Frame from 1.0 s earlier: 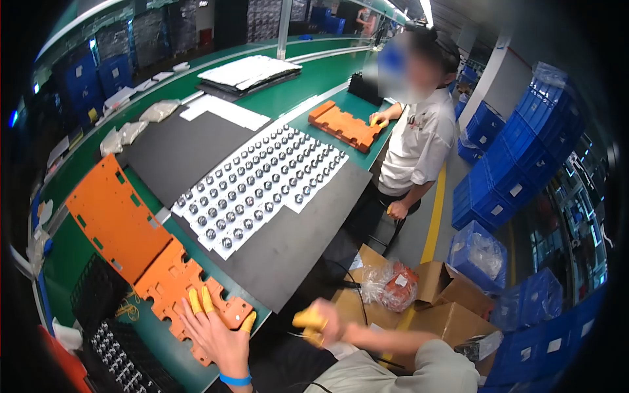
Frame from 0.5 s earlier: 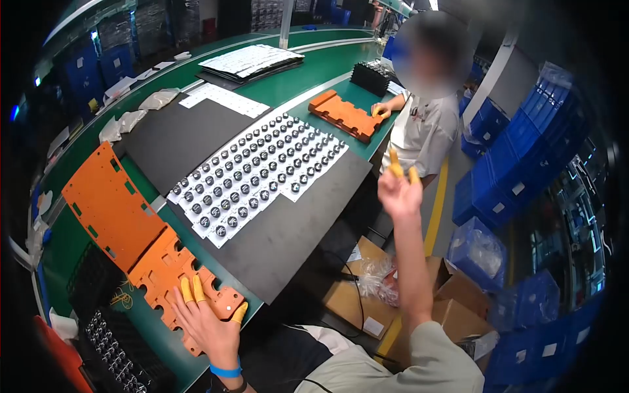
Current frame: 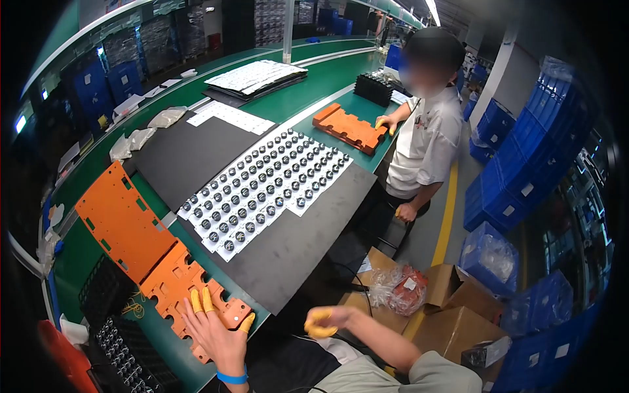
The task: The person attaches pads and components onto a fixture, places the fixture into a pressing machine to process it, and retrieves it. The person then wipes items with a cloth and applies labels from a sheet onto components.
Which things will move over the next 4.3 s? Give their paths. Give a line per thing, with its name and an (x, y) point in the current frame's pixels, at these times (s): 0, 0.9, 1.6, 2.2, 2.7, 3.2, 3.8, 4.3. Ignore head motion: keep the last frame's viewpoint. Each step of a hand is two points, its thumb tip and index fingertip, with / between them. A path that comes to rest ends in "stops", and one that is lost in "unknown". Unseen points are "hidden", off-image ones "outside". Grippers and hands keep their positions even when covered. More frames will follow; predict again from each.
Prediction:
left hand: (249, 319)/(205, 297) (248, 320)/(204, 296) (249, 319)/(204, 296) (250, 318)/(204, 294) (249, 318)/(202, 294) (231, 298)/(187, 287) (229, 291)/(188, 277) unknown
right hand: (309, 318)/(323, 333) (269, 366)/(292, 379) (268, 366)/(287, 378) (266, 364)/(286, 378) (283, 374)/(305, 386) (275, 240)/(269, 255) (252, 115)/(260, 112) (238, 128)/(250, 119)

